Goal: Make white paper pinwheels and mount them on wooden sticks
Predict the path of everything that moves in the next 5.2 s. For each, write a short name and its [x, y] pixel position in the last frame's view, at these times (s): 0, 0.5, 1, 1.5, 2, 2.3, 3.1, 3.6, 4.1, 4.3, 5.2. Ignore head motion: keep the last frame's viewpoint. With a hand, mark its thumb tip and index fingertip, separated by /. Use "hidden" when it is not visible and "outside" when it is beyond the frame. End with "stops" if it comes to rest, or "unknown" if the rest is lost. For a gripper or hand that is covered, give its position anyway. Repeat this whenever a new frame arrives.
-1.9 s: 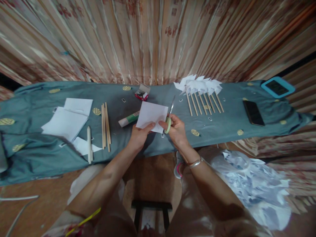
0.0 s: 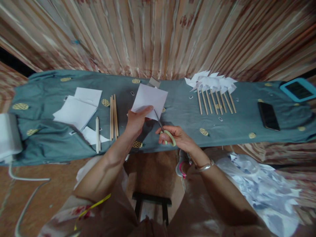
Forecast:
white paper square with diagonal slits: [150, 102] [149, 101] [151, 103] [151, 103] [153, 104] [153, 104] [152, 104] [152, 104] [148, 101] [146, 99] [171, 121]
green-handled scissors: [163, 130] [164, 130] [164, 129] [164, 129] [164, 129] [164, 129] [164, 128] [163, 129] [162, 131] [168, 131] [192, 110]
left hand: [153, 107]/[149, 105] [152, 106]/[148, 105] [154, 110]/[150, 108] [154, 111]/[150, 108] [155, 112]/[151, 109] [156, 112]/[151, 109] [155, 112]/[151, 109] [155, 109]/[150, 107] [151, 105]/[147, 104] [148, 103]/[145, 101] [171, 125]/[168, 122]
right hand: [159, 135]/[158, 138] [158, 136]/[158, 136] [159, 135]/[159, 136] [158, 135]/[159, 136] [158, 136]/[160, 134] [157, 137]/[159, 134] [156, 136]/[159, 134] [155, 138]/[159, 134] [156, 141]/[158, 139] [163, 140]/[164, 140] [178, 112]/[183, 111]

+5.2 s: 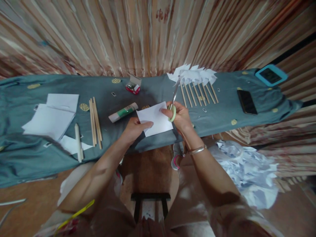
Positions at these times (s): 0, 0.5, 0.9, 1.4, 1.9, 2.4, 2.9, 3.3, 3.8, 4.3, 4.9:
white paper square with diagonal slits: [155, 119] [161, 112] [167, 105] [150, 107] [129, 101] [129, 101] [130, 101] [130, 102] stops
green-handled scissors: [173, 105] [183, 100] [189, 96] [172, 100] [154, 117] [148, 127] stops
left hand: [155, 123]/[152, 121] [154, 122]/[150, 127] [153, 121]/[152, 123] [149, 109]/[149, 106] [125, 101]/[131, 99] [125, 101]/[132, 98] [126, 101]/[133, 99] [126, 103]/[133, 99] [126, 103]/[131, 98] stops
right hand: [159, 109]/[165, 108] [168, 101]/[174, 102] [175, 98]/[181, 98] [159, 101]/[165, 102] [147, 118]/[147, 122] [141, 133]/[144, 135] stops

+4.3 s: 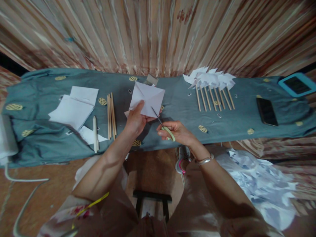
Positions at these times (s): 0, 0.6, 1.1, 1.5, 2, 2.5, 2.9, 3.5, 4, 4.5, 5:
white paper square with diagonal slits: [147, 100] [148, 100] [150, 102] [149, 101] [149, 102] [149, 101] [142, 98] [157, 108] [163, 118] [163, 107] [155, 104]
green-handled scissors: [162, 126] [162, 125] [163, 124] [162, 124] [162, 124] [162, 124] [165, 126] [190, 108] [185, 112] [184, 108] [176, 112]
left hand: [145, 100]/[149, 97] [145, 102]/[149, 97] [147, 103]/[152, 100] [146, 103]/[151, 100] [146, 103]/[152, 100] [147, 102]/[151, 99] [139, 99]/[143, 96] [155, 107]/[155, 104] [161, 112]/[161, 113] [169, 116]/[168, 115] [153, 107]/[153, 104]
right hand: [157, 133]/[159, 134] [156, 132]/[159, 133] [156, 132]/[159, 132] [156, 131]/[158, 132] [155, 131]/[158, 132] [154, 132]/[159, 133] [159, 132]/[162, 135] [179, 109]/[180, 112] [172, 117]/[177, 114] [171, 109]/[176, 108] [164, 112]/[168, 112]

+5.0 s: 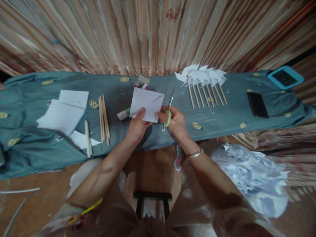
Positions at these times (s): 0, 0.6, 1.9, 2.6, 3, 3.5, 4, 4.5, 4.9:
white paper square with diagonal slits: [147, 105] [134, 98] [139, 101] [139, 100] [138, 100] [138, 100] [141, 103] stops
green-handled scissors: [168, 111] [159, 126] [157, 126] stops
left hand: [145, 108]/[146, 104] [133, 100]/[142, 98] [138, 103]/[146, 101] [138, 101]/[144, 100] [138, 102]/[143, 99] [138, 102]/[143, 99] [141, 105]/[146, 102] stops
right hand: [155, 112]/[161, 111] [152, 133]/[153, 134] stops

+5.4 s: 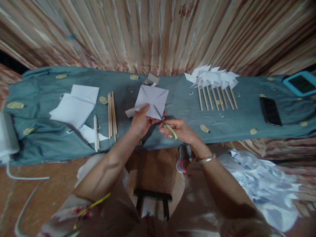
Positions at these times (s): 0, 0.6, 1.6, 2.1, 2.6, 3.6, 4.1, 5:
white paper square with diagonal slits: [152, 102] [151, 102] [144, 97] [159, 107] [163, 115] [162, 117] stops
green-handled scissors: [165, 123] [165, 123] [171, 128] [186, 113] [192, 112] [195, 114] stops
green and white glue stick: hidden hidden hidden [139, 109] [139, 109] [139, 109] [140, 110] [158, 119]
white glue stick cap: [130, 113] [130, 113] [130, 113] [130, 113] [130, 113] [130, 113] [135, 116] [145, 123]
left hand: [151, 103]/[156, 102] [150, 103]/[156, 101] [142, 100]/[148, 95] [158, 108]/[162, 106] [163, 118]/[174, 122] [155, 125]/[159, 121] [141, 116]/[140, 107] [155, 122]/[154, 118]
right hand: [159, 131]/[162, 132] [157, 133]/[162, 132] [163, 138]/[166, 134] [185, 120]/[192, 114] [193, 118]/[196, 112] [171, 111]/[175, 102] [179, 108]/[180, 99] [166, 114]/[163, 113]

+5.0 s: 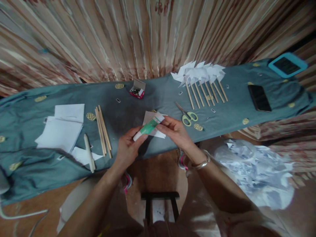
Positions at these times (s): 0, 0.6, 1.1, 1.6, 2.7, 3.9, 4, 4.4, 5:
green and white glue stick: [151, 125] [171, 120] [175, 118] [175, 111] [167, 111] [164, 110] [164, 111] [162, 113] [165, 114]
white glue stick cap: [138, 136] [144, 137] [132, 127] [128, 126] stops
left hand: [148, 133]/[146, 128] [153, 136]/[151, 131] [135, 127]/[138, 122] [159, 141]/[161, 129] [160, 142]/[162, 132] stops
right hand: [156, 126]/[154, 122] [168, 117]/[162, 122] [168, 118]/[166, 117] [162, 116]/[167, 119] [153, 120]/[161, 120] [150, 121]/[158, 120] [150, 121]/[156, 120] [148, 124]/[155, 123] [151, 126]/[159, 124]

